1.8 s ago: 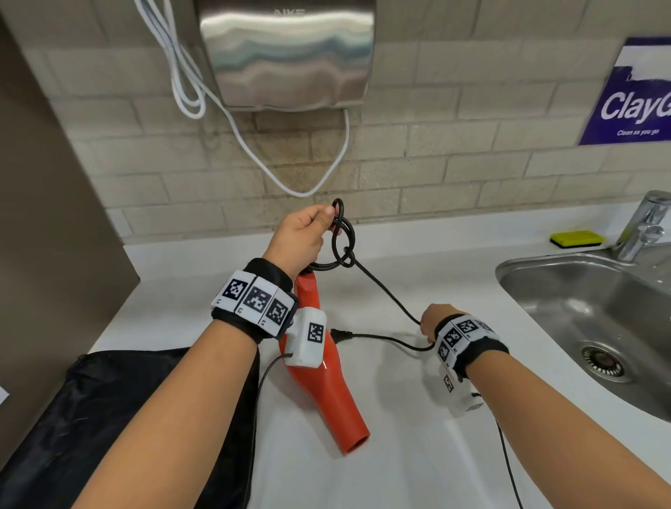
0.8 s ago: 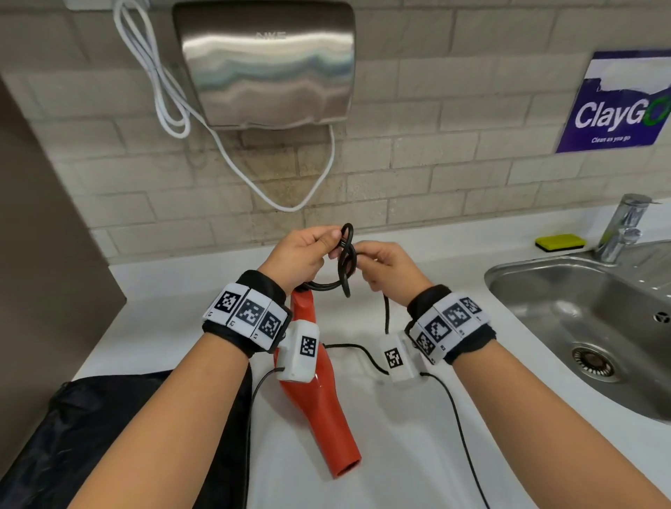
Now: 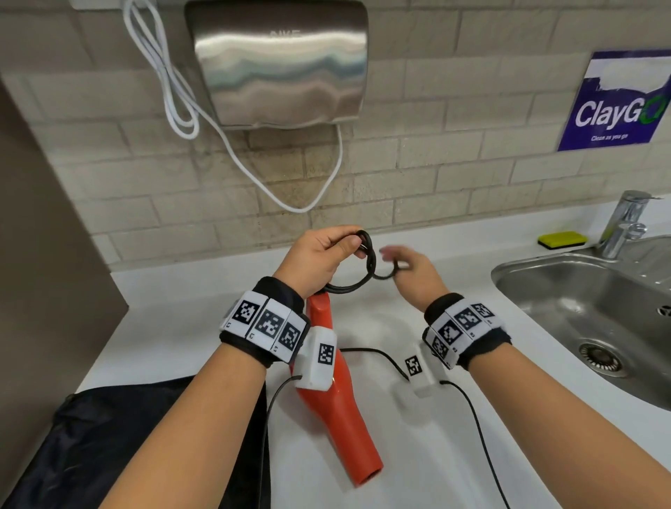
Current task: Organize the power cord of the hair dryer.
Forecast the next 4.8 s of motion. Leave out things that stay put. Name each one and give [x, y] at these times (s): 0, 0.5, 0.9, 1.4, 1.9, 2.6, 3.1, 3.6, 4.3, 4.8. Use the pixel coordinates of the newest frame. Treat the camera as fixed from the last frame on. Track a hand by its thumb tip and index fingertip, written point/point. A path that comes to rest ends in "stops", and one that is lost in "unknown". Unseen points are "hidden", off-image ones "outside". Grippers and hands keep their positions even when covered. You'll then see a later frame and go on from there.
red hair dryer: [333, 403] [336, 394] [336, 398] [328, 396] [327, 397] [322, 395] [322, 395] [325, 393] [334, 390] [328, 390]
black power cord with plug: [356, 267] [351, 264] [350, 270] [338, 271] [346, 274] [337, 266] [340, 265] [346, 264] [356, 260] [341, 265]
left hand: [353, 237]/[364, 224] [354, 239]/[365, 223] [355, 232]/[369, 231] [334, 229]/[339, 229] [355, 253]/[366, 251] [326, 236]/[338, 234] [327, 236]/[338, 236] [338, 238]/[348, 229] [357, 239]/[368, 233] [337, 239]/[349, 225]
right hand: [401, 276]/[376, 257] [370, 230]/[351, 242] [346, 252]/[355, 247] [357, 264]/[360, 284] [365, 235]/[355, 243] [361, 339]/[358, 337] [373, 361]/[368, 344] [402, 300]/[394, 297] [352, 268]/[364, 268] [349, 286]/[342, 272]

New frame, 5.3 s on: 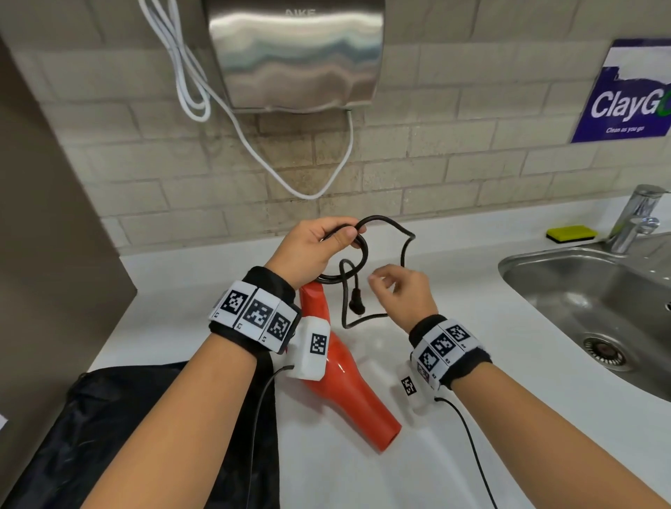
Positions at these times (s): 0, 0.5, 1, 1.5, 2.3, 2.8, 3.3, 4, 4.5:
left hand: [352, 228]/[366, 219] [355, 231]/[369, 221] [331, 215]/[347, 215] [347, 224]/[360, 211] [342, 226]/[352, 217] [347, 226]/[361, 227] [341, 229]/[351, 224] [346, 223]/[356, 224] [354, 229]/[364, 228]
right hand: [370, 274]/[366, 280] [346, 295]/[334, 273] [395, 312]/[394, 313] [338, 287]/[327, 265] [381, 236]/[369, 221] [344, 244]/[348, 239] [359, 251]/[359, 272] [386, 226]/[388, 205] [410, 400]/[421, 386]

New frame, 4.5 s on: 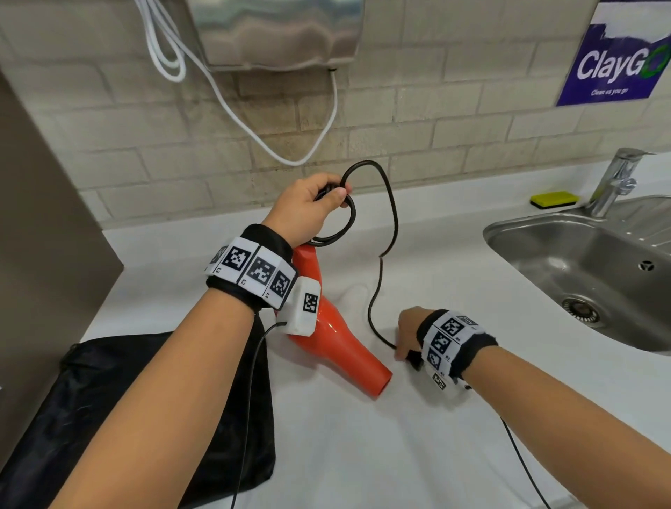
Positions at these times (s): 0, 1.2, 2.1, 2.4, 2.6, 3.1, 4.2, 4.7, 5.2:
black power cord with plug: [348, 215] [350, 209] [336, 211] [333, 210] [326, 217] [333, 212] [335, 220] stops
left hand: [338, 189]/[349, 188] [327, 179]/[342, 174] [321, 176]/[340, 178] [313, 172]/[331, 179] [310, 179]/[325, 180] [325, 179]/[337, 180] [344, 194]/[349, 189] [333, 190]/[340, 186] [334, 192]/[343, 183]
right hand: [396, 356]/[408, 344] [333, 225]/[331, 222] [347, 231]/[338, 234] [390, 245]/[383, 250] [414, 282]/[414, 294] [357, 169]/[341, 182] [361, 184]/[361, 202] [393, 192]/[372, 205] [386, 294]/[365, 265]

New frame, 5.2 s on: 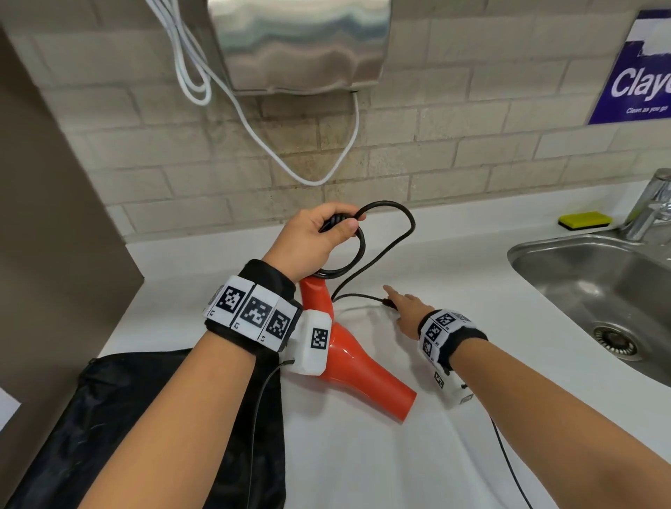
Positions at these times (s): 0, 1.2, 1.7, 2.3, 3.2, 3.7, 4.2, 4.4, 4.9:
black power cord with plug: [355, 241] [369, 237] [360, 236] [351, 237] [353, 241] [356, 244] [342, 244] [346, 244] [347, 240]
left hand: [354, 219]/[364, 210] [357, 202]/[369, 199] [345, 203]/[357, 201] [345, 199]/[360, 207] [355, 203]/[363, 203] [370, 217]/[381, 218] [349, 214]/[353, 217] [356, 223]/[361, 214] [352, 218]/[353, 215]
right hand: [405, 319]/[383, 287] [374, 229]/[388, 233] [347, 232]/[345, 222] [397, 287]/[387, 275] [367, 208]/[364, 211] [343, 244]/[338, 218] [369, 226]/[362, 237] [372, 204]/[364, 210] [404, 241]/[405, 223]

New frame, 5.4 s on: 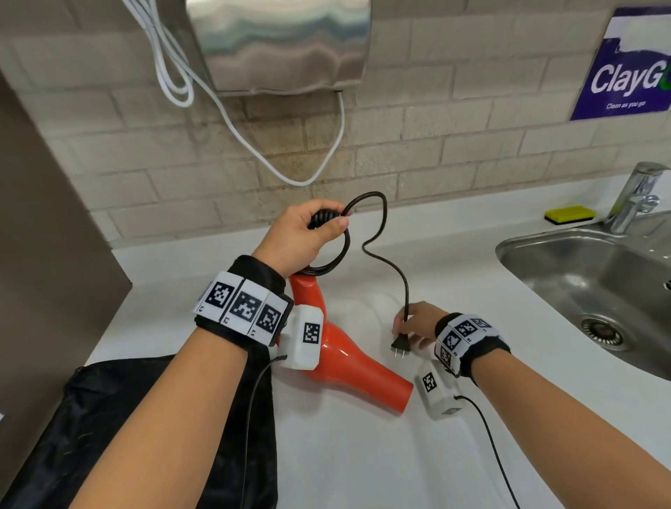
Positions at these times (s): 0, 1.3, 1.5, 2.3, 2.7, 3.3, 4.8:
black power cord with plug: [341, 239] [339, 231] [326, 234] [342, 242] [344, 245] [344, 240] [348, 232]
left hand: [345, 216]/[351, 209] [326, 205]/[334, 206] [313, 202]/[323, 205] [342, 206]/[353, 208] [355, 211]/[358, 216] [355, 221]/[362, 204] [348, 209]/[349, 204]
right hand: [396, 326]/[397, 330] [354, 259]/[346, 237] [409, 311]/[404, 315] [339, 216]/[360, 220] [322, 259]/[339, 269] [375, 189]/[379, 210] [384, 242]/[420, 215]

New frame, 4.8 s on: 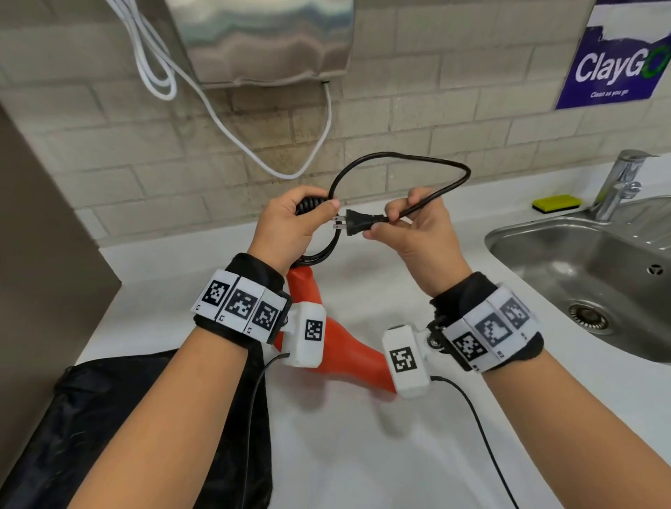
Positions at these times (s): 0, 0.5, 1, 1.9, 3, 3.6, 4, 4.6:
black power cord with plug: [335, 222] [331, 227] [332, 229] [325, 239] [325, 243] [333, 241] [332, 237] [336, 233]
left hand: [335, 199]/[336, 194] [335, 198]/[335, 193] [340, 205]/[344, 200] [316, 191]/[331, 194] [335, 203]/[340, 207] [348, 221]/[356, 214] [333, 208]/[338, 202] [336, 201]/[342, 197]
right hand: [372, 231]/[406, 204] [336, 240]/[360, 227] [326, 238]/[339, 225] [408, 293]/[408, 303] [339, 223]/[334, 256] [360, 199]/[354, 206] [384, 296]/[381, 286] [368, 239]/[379, 229]

